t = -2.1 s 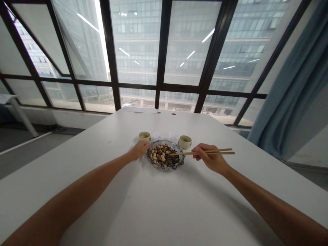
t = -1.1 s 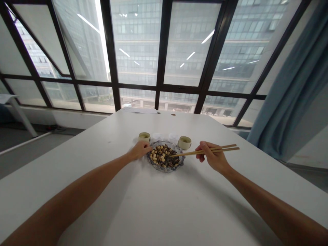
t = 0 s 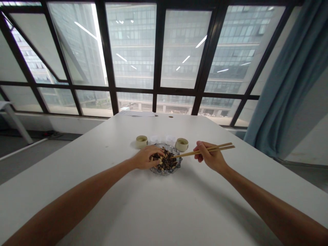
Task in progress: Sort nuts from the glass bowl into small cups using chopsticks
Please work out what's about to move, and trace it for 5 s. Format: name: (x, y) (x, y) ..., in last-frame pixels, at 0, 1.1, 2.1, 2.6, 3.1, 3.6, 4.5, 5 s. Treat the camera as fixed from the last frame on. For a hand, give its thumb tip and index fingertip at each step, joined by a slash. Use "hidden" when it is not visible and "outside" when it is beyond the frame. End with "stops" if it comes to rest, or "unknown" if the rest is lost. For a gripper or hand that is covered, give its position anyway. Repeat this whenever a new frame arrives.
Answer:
pair of wooden chopsticks: (203, 151) (223, 138) (216, 142) (223, 140) (192, 160) (194, 160) (195, 157) (197, 156)
left hand: (161, 162)/(164, 156) (184, 150)/(185, 136) (186, 151)/(188, 135) (173, 140)/(174, 132) (153, 154)/(156, 149) stops
right hand: (197, 142)/(194, 152) (224, 128)/(215, 138) (212, 135)/(207, 142) (225, 131)/(213, 138) (187, 154)/(186, 161) (191, 153)/(187, 158) (189, 150)/(187, 157) (199, 147)/(197, 155)

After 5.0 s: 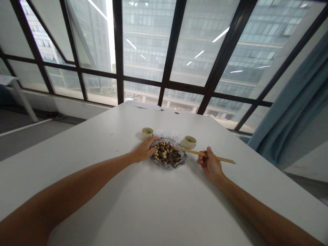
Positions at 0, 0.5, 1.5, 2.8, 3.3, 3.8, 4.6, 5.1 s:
pair of wooden chopsticks: (203, 154) (201, 154) (201, 155) (207, 151) (189, 135) (196, 145) (196, 147) (193, 149)
left hand: (156, 148)/(161, 140) (155, 148)/(161, 140) (156, 136)/(157, 127) (158, 135)/(162, 126) (158, 136)/(161, 127) (158, 134)/(157, 127) (148, 140)/(151, 133) (149, 141)/(152, 134)
right hand: (208, 146)/(202, 153) (206, 146)/(200, 153) (207, 146)/(198, 153) (208, 142)/(199, 147) (185, 129)/(181, 134) (193, 138)/(187, 145) (189, 141)/(187, 150) (189, 140)/(186, 152)

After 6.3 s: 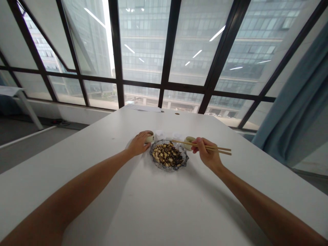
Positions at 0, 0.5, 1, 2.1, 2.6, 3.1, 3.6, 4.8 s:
pair of wooden chopsticks: (200, 146) (197, 153) (196, 157) (204, 142) (204, 142) (218, 136) (223, 135) (232, 137)
left hand: (149, 143)/(153, 137) (149, 143)/(153, 137) (149, 144)/(153, 137) (149, 143)/(149, 130) (149, 141)/(145, 129) (173, 135)/(172, 124) (177, 142)/(182, 130) (190, 149)/(197, 135)
right hand: (197, 138)/(192, 145) (189, 147)/(189, 154) (186, 152)/(187, 157) (208, 132)/(199, 141) (209, 131)/(199, 140) (223, 126)/(212, 134) (229, 125)/(217, 134) (236, 127)/(224, 137)

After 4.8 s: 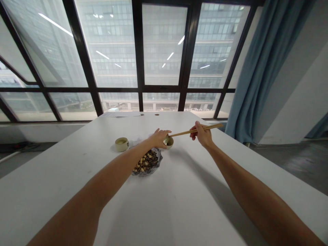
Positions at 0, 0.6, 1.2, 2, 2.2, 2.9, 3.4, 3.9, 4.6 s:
pair of wooden chopsticks: (196, 131) (192, 131) (164, 149) (166, 148) (166, 147) (166, 148) (161, 151) (165, 152) (167, 145)
left hand: (167, 148)/(172, 133) (166, 146)/(167, 132) (126, 143)/(120, 134) (126, 151)/(123, 137) (126, 151)/(123, 138) (127, 151)/(123, 138) (127, 149)/(120, 138) (129, 144)/(124, 134) (135, 142)/(137, 131)
right hand: (196, 120)/(191, 131) (192, 121)/(187, 132) (159, 141)/(161, 151) (157, 145)/(161, 154) (159, 143)/(162, 151) (159, 141)/(160, 151) (154, 149)/(156, 154) (156, 148)/(160, 157) (162, 138)/(162, 146)

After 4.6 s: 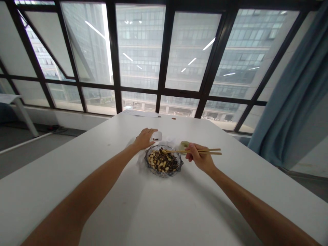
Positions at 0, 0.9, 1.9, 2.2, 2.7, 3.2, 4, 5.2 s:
pair of wooden chopsticks: (192, 151) (203, 143) (205, 145) (202, 150) (189, 154) (187, 158) (194, 154) (197, 157)
left hand: (154, 143)/(158, 131) (165, 139)/(164, 130) (166, 137)/(167, 132) (148, 138)/(145, 131) (148, 143)/(140, 135) stops
right hand: (189, 144)/(185, 152) (207, 134)/(199, 142) (208, 134)/(198, 145) (199, 138)/(196, 151) (183, 150)/(182, 156) (182, 149)/(183, 160) (187, 146)/(187, 156) (185, 152)/(194, 163)

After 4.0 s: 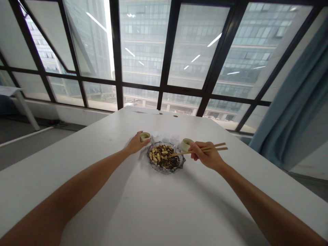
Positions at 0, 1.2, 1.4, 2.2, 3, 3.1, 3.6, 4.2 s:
pair of wooden chopsticks: (197, 151) (201, 154) (208, 147) (191, 154) stops
right hand: (190, 143)/(190, 153) (189, 149)/(197, 160) (197, 139)/(197, 150) (198, 143)/(195, 153) (195, 143)/(193, 154) (195, 143)/(193, 154) (193, 144)/(192, 154) (190, 148)/(193, 154)

